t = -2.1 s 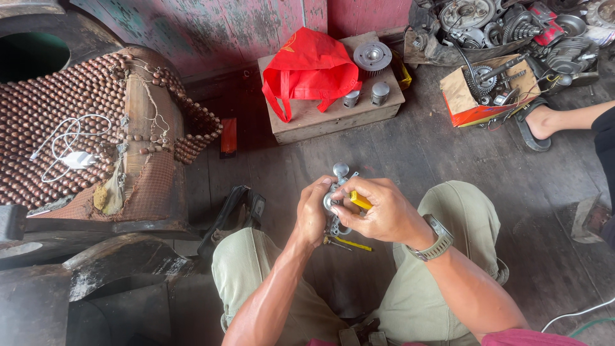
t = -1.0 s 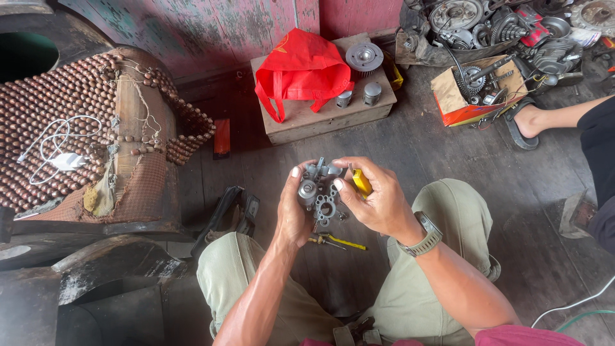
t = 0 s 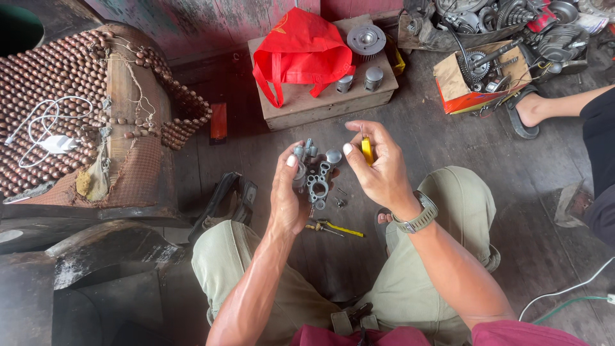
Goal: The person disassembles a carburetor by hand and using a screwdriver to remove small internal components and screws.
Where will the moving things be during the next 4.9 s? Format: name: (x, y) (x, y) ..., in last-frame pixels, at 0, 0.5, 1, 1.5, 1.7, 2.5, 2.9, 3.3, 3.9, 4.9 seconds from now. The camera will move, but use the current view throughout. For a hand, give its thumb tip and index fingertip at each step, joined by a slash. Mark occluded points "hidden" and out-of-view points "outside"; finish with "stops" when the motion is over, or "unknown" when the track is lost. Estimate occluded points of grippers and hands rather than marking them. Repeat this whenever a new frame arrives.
gray metal carburetor body: (311, 177) (319, 178) (308, 174) (305, 182) (306, 183) (292, 184) (289, 170) (284, 172) (297, 171) (309, 161)
yellow-handled knife: (367, 151) (366, 154) (353, 136) (356, 190) (346, 204) (342, 206) (342, 202) (340, 199) (356, 202) (356, 202)
left hand: (292, 158)/(302, 142) (302, 163)/(306, 145) (285, 157)/(301, 143) (285, 165)/(301, 154) (290, 170)/(304, 153) (267, 173)/(286, 152) (256, 155)/(283, 142) (251, 150)/(278, 140) (270, 152)/(279, 149) (272, 150)/(285, 147)
right hand: (347, 148)/(349, 129) (348, 150)/(349, 131) (339, 133)/(352, 114) (349, 204)/(359, 179) (347, 222)/(350, 197) (342, 213)/(349, 196) (343, 210)/(346, 204) (345, 209)/(345, 202) (298, 118)/(299, 119) (307, 191)/(302, 129)

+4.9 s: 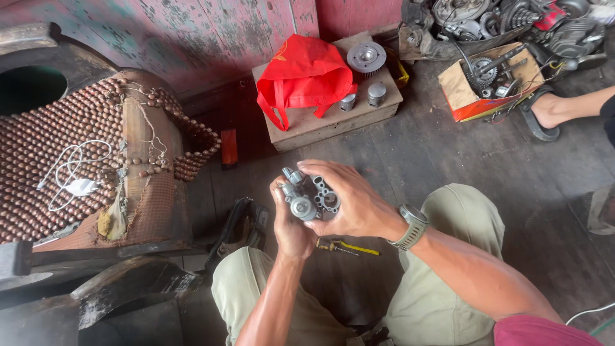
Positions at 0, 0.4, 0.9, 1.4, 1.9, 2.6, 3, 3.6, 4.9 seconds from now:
gray metal carburetor body: (310, 196) (315, 196) (325, 198) (330, 199) (336, 197) (326, 190) (325, 185) (323, 189) (314, 191)
left hand: (274, 188)/(287, 183) (284, 191)/(289, 187) (299, 195)/(302, 191) (304, 197)/(311, 192) (317, 201)/(317, 192) (297, 183)/(302, 178) (296, 178)/(296, 170) (295, 181)/(295, 176) (282, 183)/(305, 157)
right hand: (310, 228)/(300, 167) (312, 227)/(304, 170) (333, 223)/(311, 173) (345, 219)/(316, 177) (353, 216)/(322, 178) (334, 217)/(318, 174) (331, 211)/(322, 168) (329, 215)/(318, 173) (311, 216)/(307, 172)

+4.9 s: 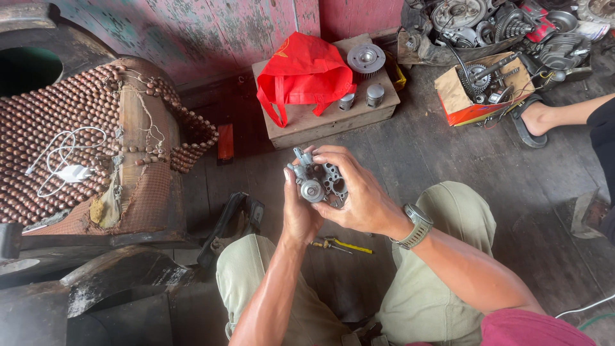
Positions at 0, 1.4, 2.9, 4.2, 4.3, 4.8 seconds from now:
left hand: (285, 171)/(308, 147) (288, 169)/(324, 164) (284, 170)/(314, 159) (285, 165)/(309, 153) (285, 165)/(310, 152) (282, 161)/(313, 148)
right hand: (315, 203)/(313, 159) (314, 206)/(309, 163) (308, 201)/(303, 164) (307, 191)/(302, 163) (308, 190)/(303, 162) (306, 190)/(305, 177)

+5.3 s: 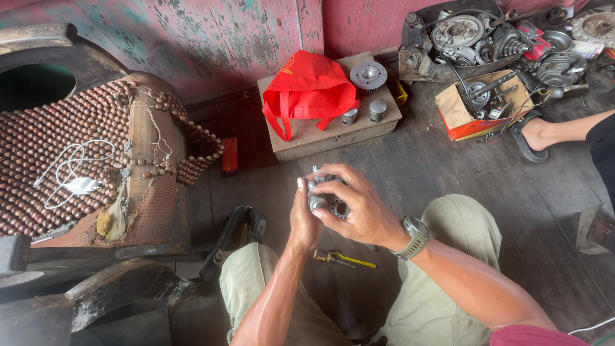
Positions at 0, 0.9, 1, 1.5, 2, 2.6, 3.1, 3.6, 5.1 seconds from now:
gray metal carburetor body: (325, 195) (339, 209) (342, 210) (341, 221) (341, 223) (324, 196) (324, 198) (327, 202) (332, 207)
left hand: (300, 177)/(329, 170) (317, 187)/(346, 191) (320, 190)/(347, 192) (324, 200)/(346, 213) (326, 198)/(347, 215) (299, 185)/(315, 173) (298, 188)/(311, 184) (303, 194)/(308, 190) (311, 199)/(315, 208)
right hand: (314, 209)/(312, 192) (327, 197)/(331, 190) (329, 196)/(332, 194) (330, 192)/(338, 204) (331, 193)/(336, 204) (318, 205)/(314, 178) (317, 217)/(311, 181) (321, 222)/(312, 186) (325, 230)/(314, 202)

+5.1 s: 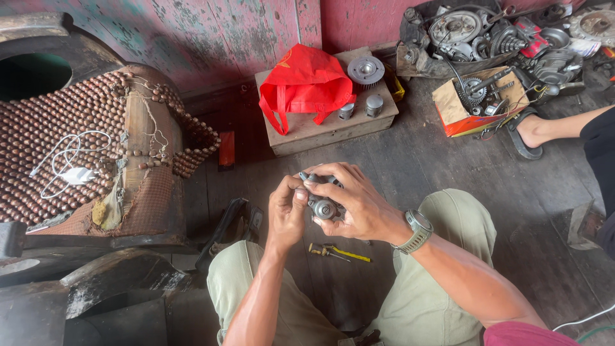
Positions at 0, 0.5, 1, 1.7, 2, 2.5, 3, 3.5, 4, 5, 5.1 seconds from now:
gray metal carburetor body: (324, 197) (323, 196) (322, 191) (323, 212) (325, 208) (326, 215) (326, 221) (325, 223) stops
left hand: (303, 189)/(308, 198) (305, 182)/(309, 197) (289, 180)/(301, 174) (311, 189)/(330, 179) (306, 188)/(325, 176) (312, 206)/(334, 183) (312, 207)/(342, 193) (317, 215)/(343, 196) (319, 212)/(335, 190) (320, 219)/(334, 189) (322, 220)/(334, 188)
right hand: (316, 220)/(306, 191) (316, 216)/(306, 187) (317, 211)/(311, 175) (330, 185)/(328, 188) (333, 178)/(333, 183) (332, 186)/(336, 190) (331, 193)/(337, 197) (330, 196)/(345, 199) (334, 196)/(343, 204) (331, 201)/(342, 208) (331, 201)/(341, 209)

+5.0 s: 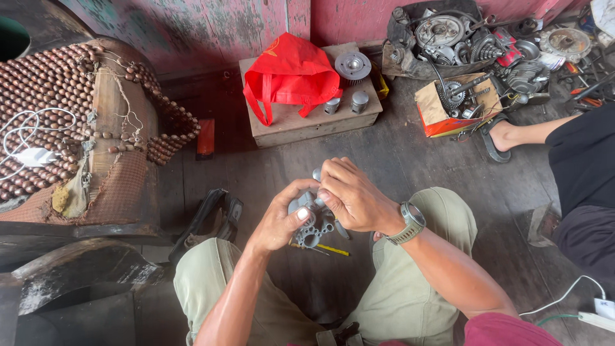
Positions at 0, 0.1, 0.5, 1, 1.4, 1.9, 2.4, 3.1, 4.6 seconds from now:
gray metal carburetor body: (309, 218) (310, 218) (309, 212) (304, 202) (278, 188) (263, 192) (250, 191) (260, 193) (280, 182)
screwdriver with brown and yellow handle: (309, 247) (309, 247) (309, 247) (309, 247) (309, 247) (309, 247) (292, 244) (287, 230) (338, 154)
left hand: (308, 210)/(322, 181) (310, 211)/(323, 180) (315, 218)/(319, 181) (315, 209)/(311, 170) (259, 184)/(271, 160) (235, 181)/(261, 163) (214, 179)/(249, 166) (231, 181)/(258, 162) (255, 168)/(282, 154)
right hand: (321, 192)/(330, 201) (321, 192)/(329, 201) (321, 189)/(331, 202) (322, 173)/(328, 185) (324, 147)/(325, 150) (300, 190)/(303, 189) (295, 256)/(299, 237) (289, 242)/(295, 230) (334, 161)/(333, 144)

